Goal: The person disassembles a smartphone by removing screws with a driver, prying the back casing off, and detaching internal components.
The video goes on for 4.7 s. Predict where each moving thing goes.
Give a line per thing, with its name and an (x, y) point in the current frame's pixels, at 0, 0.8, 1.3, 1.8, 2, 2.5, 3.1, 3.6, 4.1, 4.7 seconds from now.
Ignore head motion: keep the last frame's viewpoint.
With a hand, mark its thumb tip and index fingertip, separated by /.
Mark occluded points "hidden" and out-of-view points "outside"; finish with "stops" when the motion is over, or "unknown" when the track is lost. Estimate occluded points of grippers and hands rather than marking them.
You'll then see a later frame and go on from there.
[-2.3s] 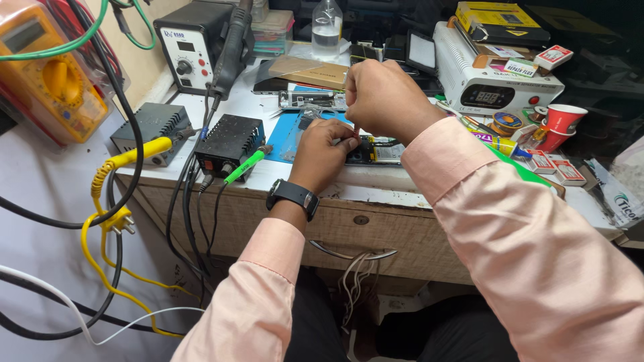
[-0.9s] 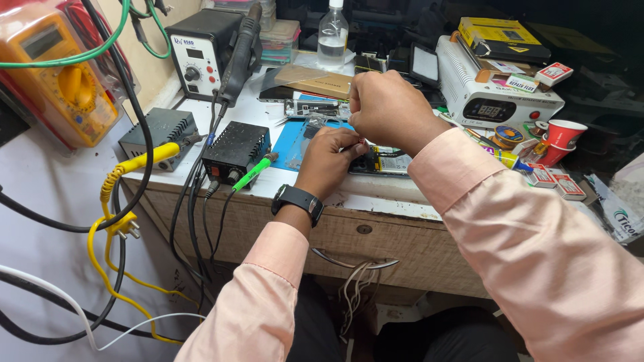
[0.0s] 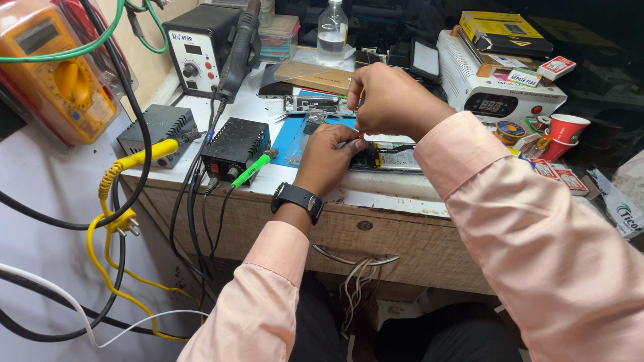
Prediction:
red precision screwdriver: (360, 105) (359, 113) (395, 112) (407, 116) (412, 120) (397, 114) (392, 117) (391, 117) (393, 119) (366, 136)
left hand: (363, 143)/(361, 140) (340, 131)/(347, 132) (337, 145)/(347, 133) (349, 164)/(349, 143) (346, 164)/(351, 142) (345, 151)/(349, 131) (348, 149)/(351, 131) (348, 148)/(351, 130) (348, 147)/(353, 132) (361, 160)/(362, 150)
right hand: (363, 126)/(359, 109) (358, 134)/(357, 103) (386, 116)/(393, 100) (400, 119)/(422, 81) (405, 126)/(428, 86) (390, 118)/(406, 82) (387, 122)/(403, 85) (385, 122)/(401, 85) (377, 128)/(394, 96) (360, 121)/(374, 117)

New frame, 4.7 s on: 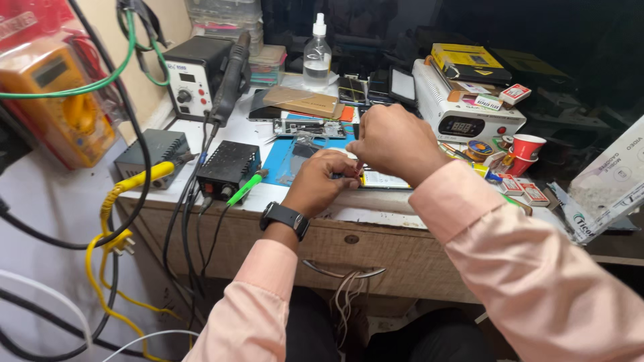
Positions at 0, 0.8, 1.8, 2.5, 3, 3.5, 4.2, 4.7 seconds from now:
right hand: (353, 150)/(366, 146) (359, 146)/(355, 138) (359, 157)/(360, 156) (361, 147)/(363, 147) (361, 170)/(362, 147) (353, 160)/(346, 139) (352, 168)/(345, 142) (351, 156)/(366, 163)

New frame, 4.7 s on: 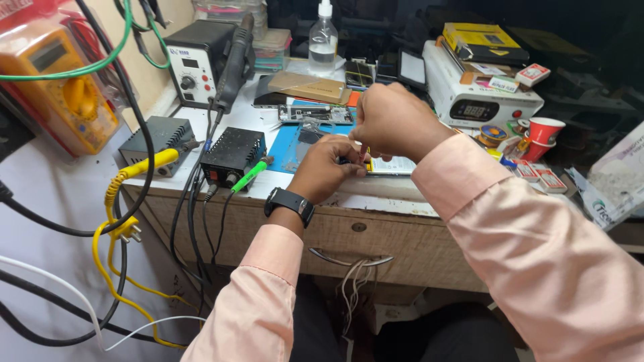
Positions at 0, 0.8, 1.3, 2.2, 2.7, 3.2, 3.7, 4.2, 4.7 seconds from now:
red precision screwdriver: (363, 149) hidden hidden (362, 118) (353, 119) hidden hidden hidden hidden
left hand: (363, 174)/(359, 166) (355, 169)/(360, 157) (343, 158)/(353, 141) (343, 153)/(351, 147) (365, 149)/(361, 148) (354, 153)/(345, 149) (346, 149)/(342, 148) (349, 148)/(346, 146) (362, 158)/(352, 149)
right hand: (357, 135)/(372, 143) (339, 147)/(357, 127) (349, 140)/(361, 133) (355, 130)/(352, 110) (347, 143)/(347, 125) (314, 135)/(328, 127) (325, 135)/(327, 128) (334, 133)/(335, 123) (329, 149)/(340, 128)

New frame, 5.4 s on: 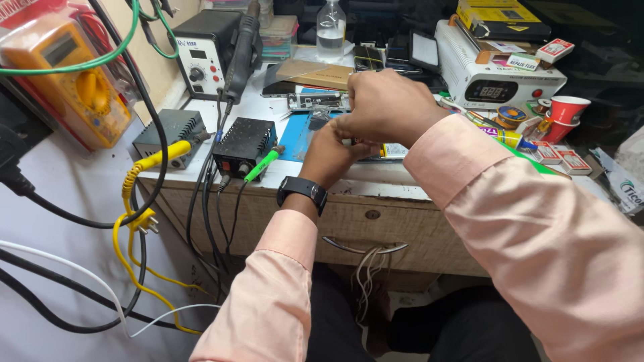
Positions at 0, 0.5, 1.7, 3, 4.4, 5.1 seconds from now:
red precision screwdriver: hidden (358, 136) hidden (512, 130) (489, 124) (482, 140)
left hand: (376, 148)/(369, 135) (376, 151)/(372, 147) (375, 151)/(370, 145) (359, 130)/(365, 130) (286, 194)/(294, 173) (341, 214)/(354, 194)
right hand: (341, 130)/(362, 108) (352, 131)/(356, 116) (347, 131)/(355, 107) (494, 121)/(502, 122) (481, 141)/(478, 140) (467, 143)/(470, 134)

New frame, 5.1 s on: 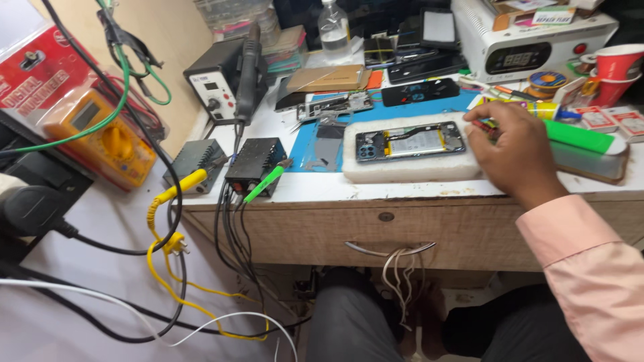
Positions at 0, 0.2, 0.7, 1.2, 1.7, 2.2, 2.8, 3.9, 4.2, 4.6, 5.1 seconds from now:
opened smartphone with exposed battery: (410, 142) (410, 142) (410, 142) (410, 142) (417, 148) (412, 150) (413, 152) (406, 127) (407, 110) (406, 122) (409, 126)
left hand: (333, 224)/(344, 203) (355, 223)/(367, 202) (372, 238)/(389, 215) (401, 216)/(417, 186) (393, 175)/(374, 127) (386, 171)/(368, 122) (379, 170)/(369, 127) (376, 164)/(345, 108) (375, 163)/(340, 108) (375, 162)/(346, 110) (375, 163)/(347, 111)
right hand: (471, 130)/(474, 120) (468, 133)/(472, 122) (468, 136)/(473, 124) (439, 152)/(446, 127) (434, 160)/(437, 123) (428, 165)/(435, 128) (427, 175)/(430, 130) (423, 156)/(405, 101) (424, 138)/(401, 80) (427, 125)/(407, 105) (421, 124)/(412, 119)

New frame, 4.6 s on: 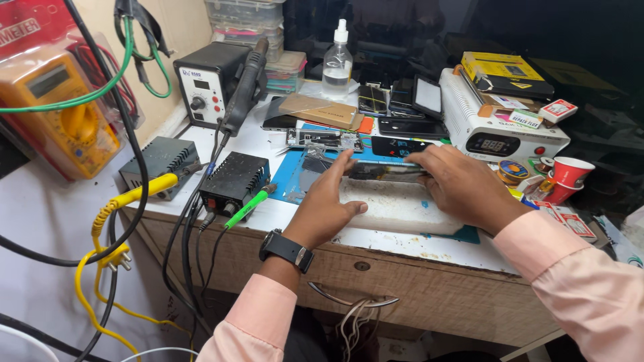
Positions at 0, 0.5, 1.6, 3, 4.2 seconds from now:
opened smartphone with exposed battery: (392, 172) (391, 177) (391, 166) (399, 159) (395, 169)
left hand: (365, 207)/(346, 148) (365, 208)/(347, 149) (363, 208)/(348, 153) (364, 201)/(342, 150) (341, 159)/(348, 160)
right hand: (424, 185)/(408, 160) (418, 182)/(409, 174) (420, 181)/(409, 170) (415, 172)/(420, 165) (412, 180)/(415, 174)

